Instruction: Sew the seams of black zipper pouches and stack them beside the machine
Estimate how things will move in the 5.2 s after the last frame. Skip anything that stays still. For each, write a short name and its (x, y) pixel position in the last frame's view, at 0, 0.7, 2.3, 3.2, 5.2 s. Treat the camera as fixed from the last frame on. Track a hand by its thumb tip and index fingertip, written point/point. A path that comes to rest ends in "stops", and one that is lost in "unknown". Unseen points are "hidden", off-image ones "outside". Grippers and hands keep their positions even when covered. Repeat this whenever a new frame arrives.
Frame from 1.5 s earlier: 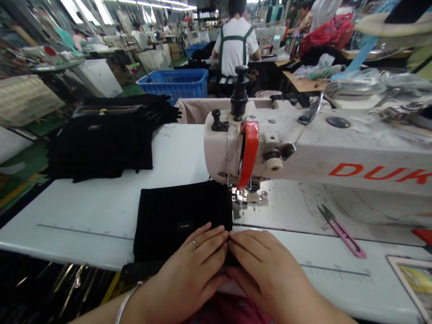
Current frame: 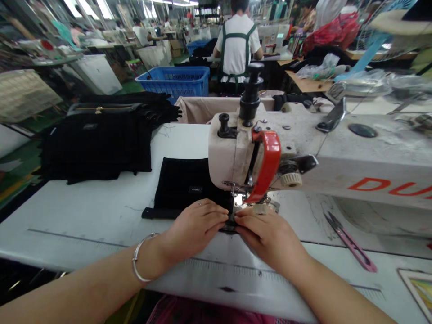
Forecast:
black zipper pouch: (193, 190) (193, 182) (193, 177) outside hidden
left hand: (223, 223)/(231, 221) (230, 206)/(233, 208) (228, 199)/(230, 199) (18, 296)/(54, 275) unknown
right hand: (240, 228)/(234, 225) (242, 214)/(239, 214) (240, 206)/(235, 207) outside unknown

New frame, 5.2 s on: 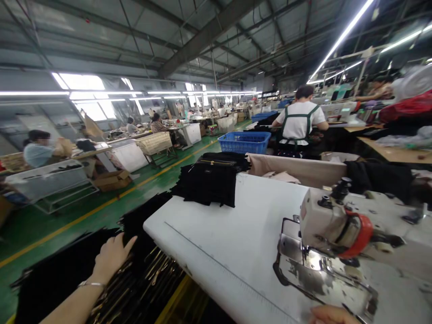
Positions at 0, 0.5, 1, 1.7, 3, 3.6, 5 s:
black zipper pouch: (211, 177) (209, 178) (234, 281) (248, 294) outside outside outside

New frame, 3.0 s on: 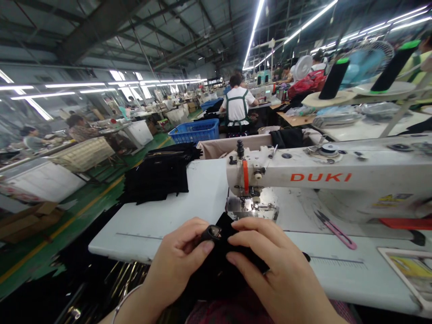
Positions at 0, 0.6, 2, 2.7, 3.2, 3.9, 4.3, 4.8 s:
black zipper pouch: (217, 265) (218, 268) (216, 265) (183, 278) (208, 223) (212, 228) stops
left hand: (213, 241)/(218, 244) (214, 241)/(218, 246) (209, 231)/(211, 240) (214, 232)/(214, 237) (240, 196)/(241, 196) (239, 214)/(246, 209) (239, 213)/(245, 208) (242, 241)/(246, 215)
right hand: (237, 252)/(232, 248) (240, 251)/(238, 250) (234, 241)/(239, 250) (234, 271)/(208, 268) (244, 223)/(240, 224) (247, 227)/(239, 225) (246, 227)/(238, 225) (259, 234)/(242, 226)

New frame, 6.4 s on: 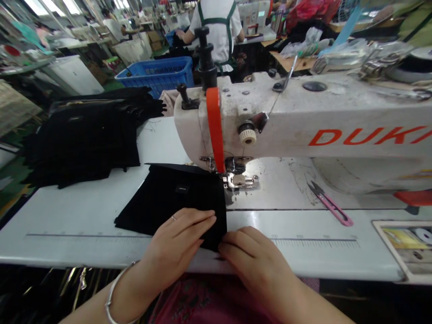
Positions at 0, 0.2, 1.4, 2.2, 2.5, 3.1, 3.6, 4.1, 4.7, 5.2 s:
black zipper pouch: (179, 202) (179, 203) (179, 204) (177, 182) (178, 171) (181, 154) (181, 154) (164, 236) (186, 243) (185, 238)
left hand: (200, 231)/(217, 220) (205, 240)/(222, 228) (214, 250)/(224, 250) (210, 222)/(219, 224) (211, 204)/(220, 206) (215, 181)/(220, 179) (214, 181)/(218, 179) (210, 191)/(217, 190) (203, 199)/(221, 188) (216, 298)/(234, 260)
right hand: (227, 253)/(217, 252) (228, 257)/(221, 258) (238, 260)/(226, 253) (228, 234)/(217, 225) (230, 217)/(220, 207) (231, 200)/(225, 189) (229, 200)/(225, 188) (230, 199)/(224, 190) (229, 202)/(221, 200) (242, 269)/(242, 280)

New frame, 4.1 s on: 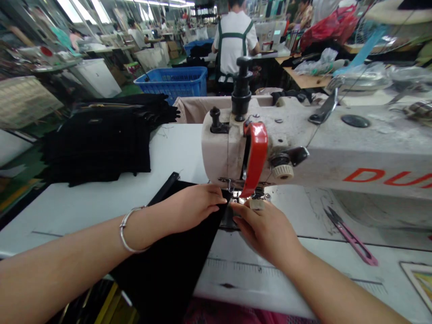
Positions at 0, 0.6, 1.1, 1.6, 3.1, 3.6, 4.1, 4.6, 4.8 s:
black zipper pouch: (169, 252) (190, 263) (190, 257) (193, 266) (190, 261) (190, 261) (189, 232) (194, 206) (196, 195)
left hand: (219, 207)/(226, 205) (211, 213)/(230, 204) outside/(242, 291) (147, 318)/(178, 297) outside outside (221, 317)/(232, 289) (214, 279)/(231, 273) (218, 261)/(230, 257)
right hand: (239, 217)/(233, 206) (239, 221)/(230, 217) (250, 303)/(249, 316) outside/(230, 304) outside outside (230, 322)/(220, 321) (235, 282)/(225, 274) (236, 268)/(227, 257)

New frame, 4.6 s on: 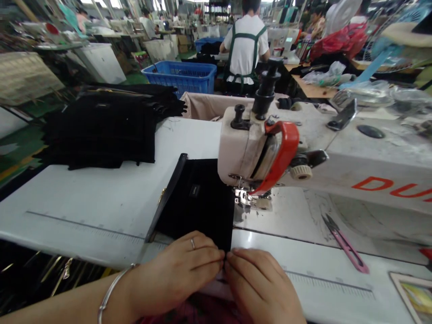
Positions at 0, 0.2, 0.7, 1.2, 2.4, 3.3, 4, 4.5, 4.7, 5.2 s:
black zipper pouch: (196, 200) (199, 190) (203, 172) (205, 160) (184, 183) (184, 245) (183, 236) (182, 234) (183, 224) (192, 191)
left hand: (213, 272)/(228, 268) (218, 256)/(229, 253) (223, 217)/(230, 219) (227, 195)/(230, 197) (213, 217)/(224, 207) (221, 210)/(233, 203) (216, 290)/(234, 256) (222, 286)/(237, 265) (225, 275)/(236, 255) (223, 233)/(233, 222)
right hand: (234, 277)/(223, 269) (235, 263)/(226, 253) (237, 229)/(229, 219) (239, 213)/(233, 203) (238, 214)/(233, 206) (240, 220)/(232, 212) (252, 281)/(245, 290) (255, 271)/(233, 263) (250, 262)/(230, 248) (250, 229)/(230, 219)

